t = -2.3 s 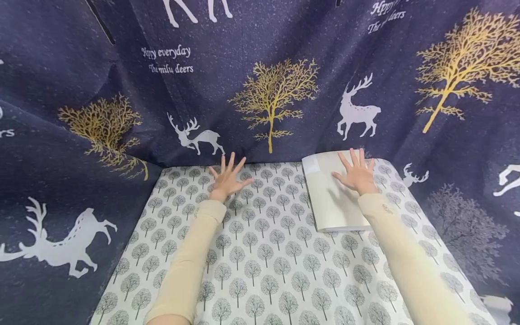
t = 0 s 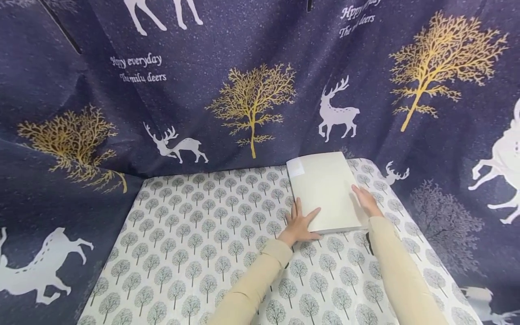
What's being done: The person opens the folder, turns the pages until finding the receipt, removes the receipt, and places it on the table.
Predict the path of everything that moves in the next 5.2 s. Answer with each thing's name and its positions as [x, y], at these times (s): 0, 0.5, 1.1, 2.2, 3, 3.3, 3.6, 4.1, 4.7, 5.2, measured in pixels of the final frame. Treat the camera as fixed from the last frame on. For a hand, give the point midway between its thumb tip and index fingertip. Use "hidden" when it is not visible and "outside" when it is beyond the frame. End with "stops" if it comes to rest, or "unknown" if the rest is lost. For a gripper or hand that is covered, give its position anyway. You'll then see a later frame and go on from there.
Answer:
cream folder: [327, 192] [326, 193] [315, 196] [281, 201] [270, 201] [269, 201] [269, 201] [264, 199] [257, 198] [250, 195]
left hand: [320, 224] [318, 221] [301, 225] [264, 232] [254, 231] [260, 228] [267, 227] [289, 217] [287, 207] [275, 204]
right hand: [358, 187] [357, 184] [345, 190] [313, 198] [302, 200] [301, 199] [299, 200] [300, 199] [292, 202] [292, 205]

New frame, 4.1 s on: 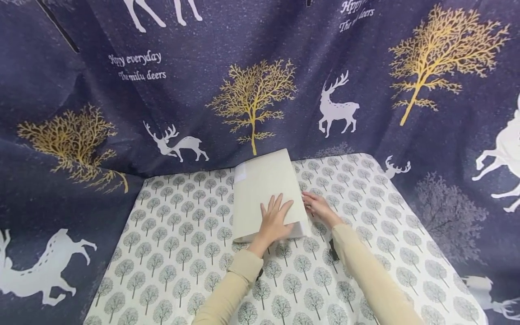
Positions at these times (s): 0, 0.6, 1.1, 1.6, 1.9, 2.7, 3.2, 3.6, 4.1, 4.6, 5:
cream folder: [266, 196] [259, 195] [253, 193] [242, 182] [233, 201] stops
left hand: [291, 213] [290, 203] [278, 200] [252, 194] [225, 189] [171, 196] [165, 205] [167, 210] [208, 213] [233, 216] [234, 217]
right hand: [302, 195] [294, 199] stops

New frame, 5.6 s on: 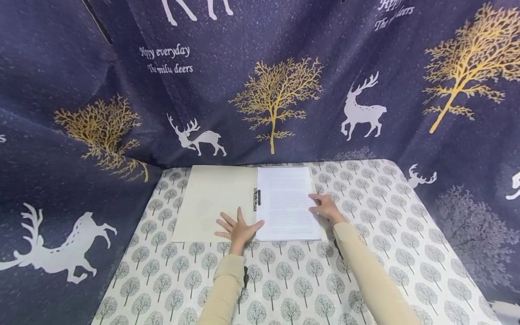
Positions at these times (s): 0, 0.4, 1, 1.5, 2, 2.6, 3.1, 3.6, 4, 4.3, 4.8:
right hand: [310, 202] [310, 199] [310, 183] [308, 177] [307, 177] [304, 174] [304, 181] [304, 186] [305, 192] [304, 198] [302, 202]

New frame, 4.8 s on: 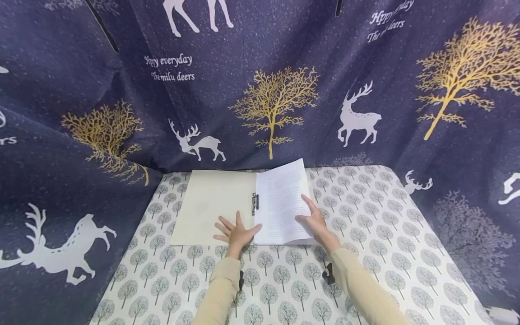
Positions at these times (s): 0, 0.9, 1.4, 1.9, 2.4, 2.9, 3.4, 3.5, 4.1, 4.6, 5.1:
white printed page: [283, 204] [279, 201] [275, 200] [269, 199] [265, 199] [264, 199] [257, 202] [253, 204] [239, 206] stops
left hand: [248, 218] [251, 205] [274, 180] [275, 177] [261, 183] [257, 186] [245, 195] [242, 197] [225, 201] [228, 206] [229, 211]
right hand: [299, 206] [291, 208] [283, 210] [273, 214] [267, 216] [265, 215] [270, 212] [272, 211] [284, 207] [298, 196] [302, 188]

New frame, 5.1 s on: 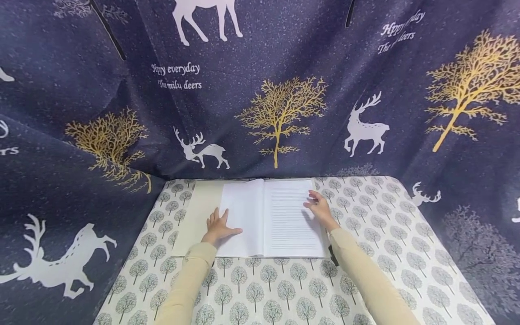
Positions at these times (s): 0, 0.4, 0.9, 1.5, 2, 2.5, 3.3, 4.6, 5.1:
right hand: [307, 198] [311, 193] [311, 192] [308, 191] [308, 187] [310, 186] [311, 189] [307, 200] [308, 211]

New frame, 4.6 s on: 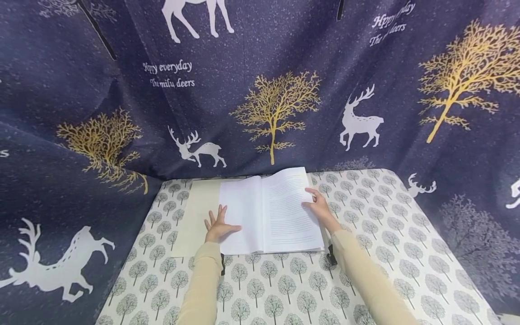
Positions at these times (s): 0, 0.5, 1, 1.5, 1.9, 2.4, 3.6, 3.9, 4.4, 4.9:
white printed page: [289, 210] [289, 211] [289, 211] [289, 211] [288, 208] [286, 205] [266, 202] [263, 202] [255, 205] [256, 207]
left hand: [232, 217] [232, 217] [232, 216] [232, 217] [235, 219] [240, 219] [266, 190] [268, 191] [263, 194] [247, 191]
right hand: [305, 196] [305, 206] [306, 213] [308, 215] [304, 213] [294, 211] [264, 224] [261, 227] [251, 236] [248, 238]

